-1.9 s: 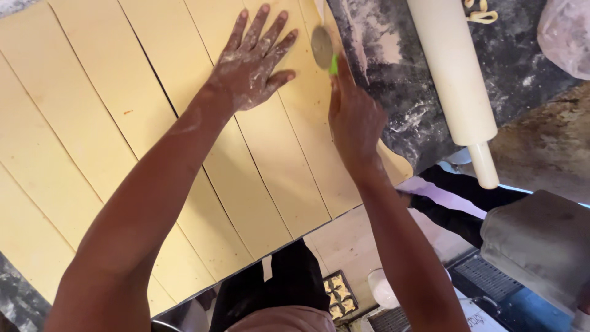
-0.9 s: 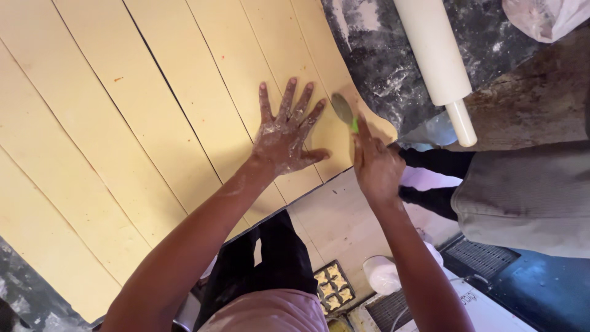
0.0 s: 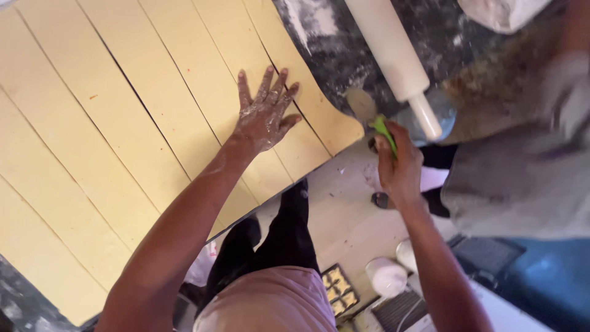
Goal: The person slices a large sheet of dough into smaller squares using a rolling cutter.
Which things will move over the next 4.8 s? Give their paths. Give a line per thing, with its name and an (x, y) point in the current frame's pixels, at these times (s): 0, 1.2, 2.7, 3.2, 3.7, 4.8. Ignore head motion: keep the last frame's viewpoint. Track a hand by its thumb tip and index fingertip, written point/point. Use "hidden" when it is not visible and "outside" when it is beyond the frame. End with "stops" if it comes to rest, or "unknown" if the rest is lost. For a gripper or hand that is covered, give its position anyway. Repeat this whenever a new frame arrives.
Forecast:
green-handled rolling cutter: (372, 118) (316, 61) hidden outside outside outside
rectangular dough piece: hidden (297, 27) hidden (297, 4) outside (329, 51)
left hand: (302, 117)/(297, 83) (354, 146)/(348, 127) unknown
right hand: (382, 137)/(387, 124) (334, 60)/(319, 51) unknown

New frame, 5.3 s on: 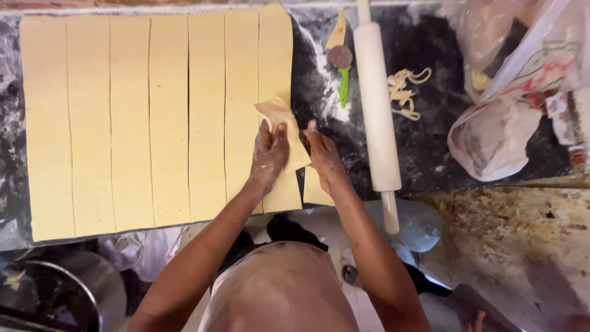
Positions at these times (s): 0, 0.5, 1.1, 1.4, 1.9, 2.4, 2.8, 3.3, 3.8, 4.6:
rectangular dough piece: (285, 134) (288, 151) (281, 169) (281, 153) (298, 128) (297, 147) (295, 149) (318, 87) (320, 76) (320, 76)
dough piece with a flared end: (316, 187) (316, 187) (316, 187) (316, 187) (316, 187) (316, 187) (316, 187) (316, 187) (318, 171) (325, 135)
left hand: (283, 128)/(270, 123) (273, 127)/(280, 139) (276, 158)/(276, 163) (270, 134)/(273, 135) (286, 101)/(288, 105) (291, 132)/(299, 134) (287, 125)/(289, 143) (300, 76)/(290, 81) (316, 152)/(318, 137) (319, 113)/(319, 117)
right hand: (310, 122)/(302, 130) (298, 130)/(303, 149) (304, 133)/(279, 142) (290, 128)/(289, 134) (320, 98)/(315, 105) (325, 110)/(311, 120) (305, 127)/(308, 146) (331, 87)/(336, 100) (324, 151)/(334, 140) (346, 112)/(340, 114)

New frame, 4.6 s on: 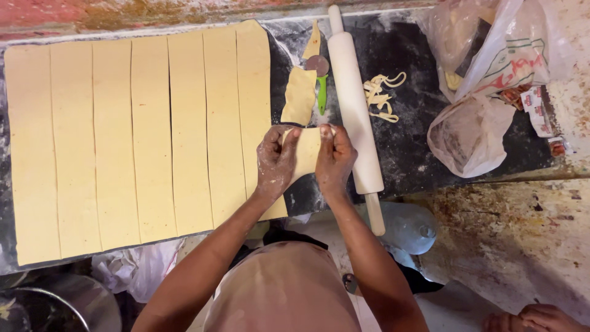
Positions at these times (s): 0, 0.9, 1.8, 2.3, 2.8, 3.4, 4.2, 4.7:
green-handled rolling cutter: (321, 78) (321, 78) (321, 78) (321, 78) (321, 78) (341, 113) (325, 194) (374, 139)
dough piece with a flared end: (306, 151) (298, 176) (301, 146) stops
left hand: (297, 132)/(298, 135) (293, 161)/(290, 165) (287, 154)/(279, 140) (291, 150)/(293, 136) (292, 151)/(294, 140) (301, 179)/(309, 147) (307, 172)/(309, 147) (319, 175)/(326, 162)
right hand: (324, 128)/(319, 130) (306, 162)/(308, 176) (333, 162)/(333, 154) (297, 147)/(314, 126) (321, 103)/(333, 90) (331, 131)/(344, 118) (321, 212)/(337, 196) (366, 161)/(377, 147)

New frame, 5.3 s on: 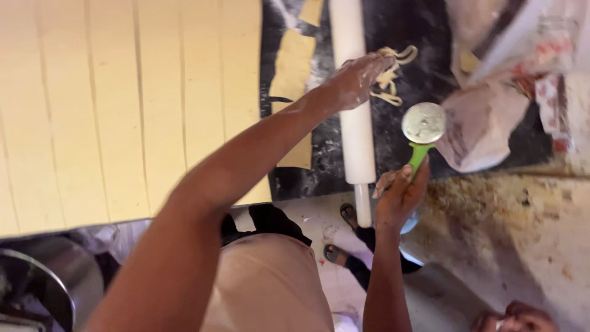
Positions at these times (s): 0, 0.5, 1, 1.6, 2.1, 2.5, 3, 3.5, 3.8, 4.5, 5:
green-handled rolling cutter: (421, 141) (258, 95) (33, 211) outside (10, 228) (37, 225) (107, 219) (174, 214) (207, 211) (249, 146) (225, 120)
thin dough edge trimmings: hidden hidden hidden hidden (15, 240) (21, 240) (84, 234) (144, 229) (163, 227) (184, 224) (155, 224)
left hand: (369, 83)/(385, 64) (288, 202)/(300, 183) (115, 226)/(104, 224) (22, 241)/outside (22, 241)/(11, 237) (42, 240)/(28, 236) (102, 234)/(90, 229) (155, 229)/(150, 225) (173, 226)/(169, 222) (203, 227)/(195, 219) (172, 215)/(173, 213)
right hand: (406, 167)/(420, 149) (261, 126)/(259, 100) (42, 215)/(29, 197) (1, 237)/outside (18, 231)/(6, 219) (43, 227)/(31, 215) (117, 221)/(103, 207) (188, 218)/(173, 203) (225, 214)/(205, 200) (257, 188)/(248, 172) (227, 220)/(223, 217)

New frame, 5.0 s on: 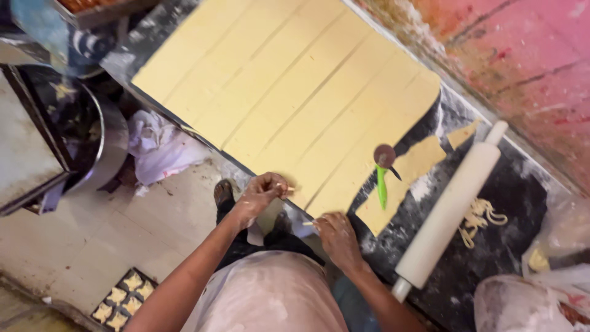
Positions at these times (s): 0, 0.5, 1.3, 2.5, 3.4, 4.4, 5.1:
green-handled rolling cutter: (383, 171) (383, 171) (383, 171) (383, 171) (360, 109) (160, 20) (193, 43)
thin dough edge trimmings: (284, 189) (174, 118) (200, 133) (448, 223) (483, 237) stops
left hand: (282, 187)/(283, 186) (185, 110)/(177, 111) (207, 129)/(201, 127) (405, 225)/(409, 217) (311, 227)/(329, 201) (132, 100)/(128, 99) (151, 109)/(133, 109)
right hand: (318, 227)/(317, 222) (212, 130)/(210, 119) (216, 139)/(209, 125) (473, 232)/(469, 212) (355, 124)/(359, 109) (169, 31)/(167, 7) (201, 53)/(205, 36)

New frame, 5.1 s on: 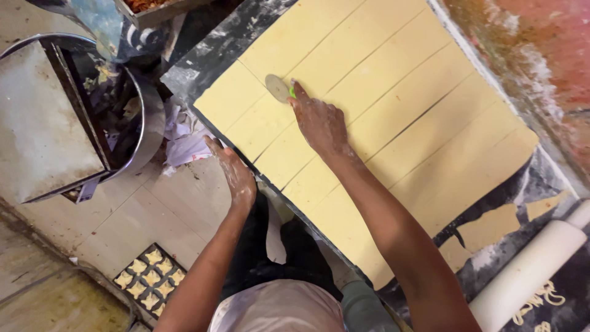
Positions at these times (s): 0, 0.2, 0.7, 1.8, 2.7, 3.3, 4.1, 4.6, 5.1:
green-handled rolling cutter: (284, 90) (295, 102) (322, 135) (400, 230) (320, 35) (290, 3) (370, 112) (419, 175) (458, 229)
left hand: (228, 149)/(207, 138) (242, 162)/(218, 147) (270, 183)/(244, 163) (363, 284)/(382, 262) (297, 152)/(273, 124) (300, 155)/(280, 127) (290, 156)/(272, 126) (292, 154)/(274, 126) (289, 149)/(272, 119)
right hand: (290, 102)/(295, 81) (301, 114)/(306, 94) (328, 147)/(333, 126) (404, 246)/(411, 226) (331, 52)/(336, 24) (297, 12)/outside (376, 125)/(381, 105) (425, 188)/(431, 170) (467, 241)/(473, 224)

